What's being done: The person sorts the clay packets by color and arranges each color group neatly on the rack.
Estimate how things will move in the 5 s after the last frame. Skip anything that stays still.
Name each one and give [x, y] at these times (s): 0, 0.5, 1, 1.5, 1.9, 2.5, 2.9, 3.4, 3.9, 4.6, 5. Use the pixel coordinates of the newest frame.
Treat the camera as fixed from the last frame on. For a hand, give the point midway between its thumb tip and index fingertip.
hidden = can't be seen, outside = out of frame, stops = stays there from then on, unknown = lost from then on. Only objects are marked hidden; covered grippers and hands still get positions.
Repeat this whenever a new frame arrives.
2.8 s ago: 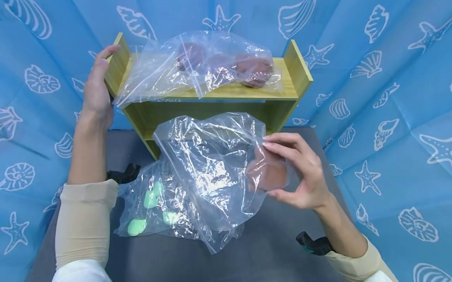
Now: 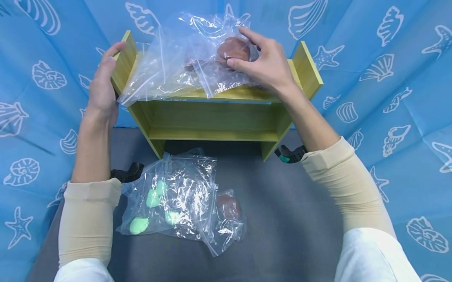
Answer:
right hand: [238, 45] [252, 58] [265, 93] [267, 131] [263, 155] [253, 178] [247, 189] [241, 202] [234, 209] [231, 209] [232, 205]

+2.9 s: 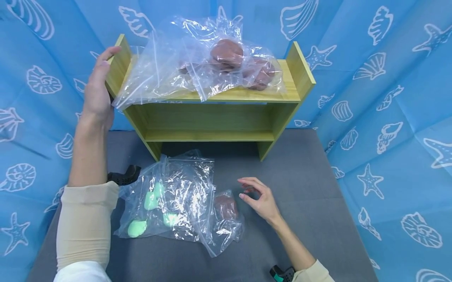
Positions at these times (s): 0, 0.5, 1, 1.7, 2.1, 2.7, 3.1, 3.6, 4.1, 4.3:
clear packet of brown clay: [222, 218] [222, 218] [218, 219] [216, 217] [216, 214] [215, 206] [213, 200] [212, 187] [207, 157] [208, 118]
right hand: [244, 189] [238, 202] [232, 209] [228, 209] [230, 205] [233, 194] [238, 184] [243, 170] [253, 135] [259, 109]

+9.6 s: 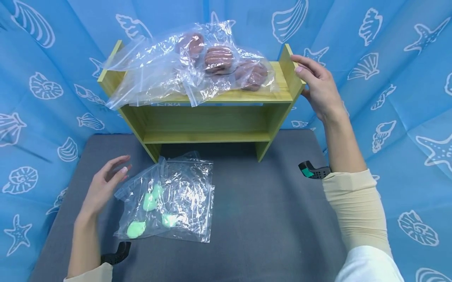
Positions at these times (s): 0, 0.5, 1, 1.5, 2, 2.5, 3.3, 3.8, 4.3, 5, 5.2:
clear packet of green clay: [138, 216] [138, 216] [138, 216] [138, 216] [138, 216] [135, 209] [144, 194] [153, 171] [166, 153] [177, 136] [177, 132]
left hand: [132, 165] [135, 189] [129, 205] [131, 215] [133, 216] [126, 211] [132, 201] [139, 183] [156, 162] [164, 138] [165, 132]

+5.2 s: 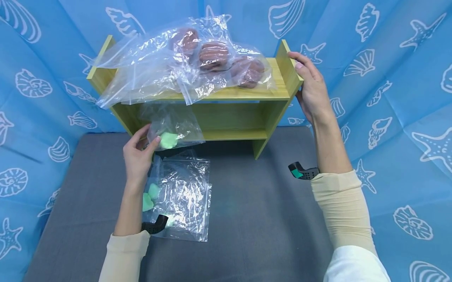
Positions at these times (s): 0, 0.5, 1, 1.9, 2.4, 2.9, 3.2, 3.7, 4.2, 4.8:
left hand: [159, 131] [159, 123] [159, 124] [143, 145] [140, 163] [145, 181] [148, 188] [150, 197] [150, 202] [154, 203]

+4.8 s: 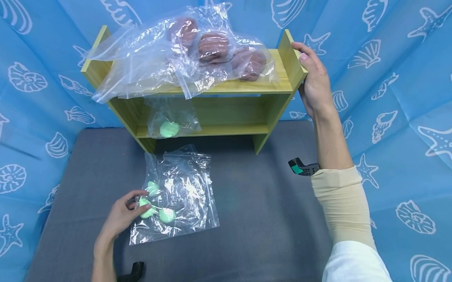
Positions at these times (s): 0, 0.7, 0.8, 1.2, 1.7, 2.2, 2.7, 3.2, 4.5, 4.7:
clear packet of green clay: [157, 207] [162, 194] [162, 192] [166, 177] [175, 144] [185, 124] [200, 119] [208, 117] [205, 127] [205, 127]
left hand: [154, 199] [157, 190] [157, 189] [164, 176] [173, 142] [183, 116] [196, 106] [209, 105] [191, 118] [184, 125]

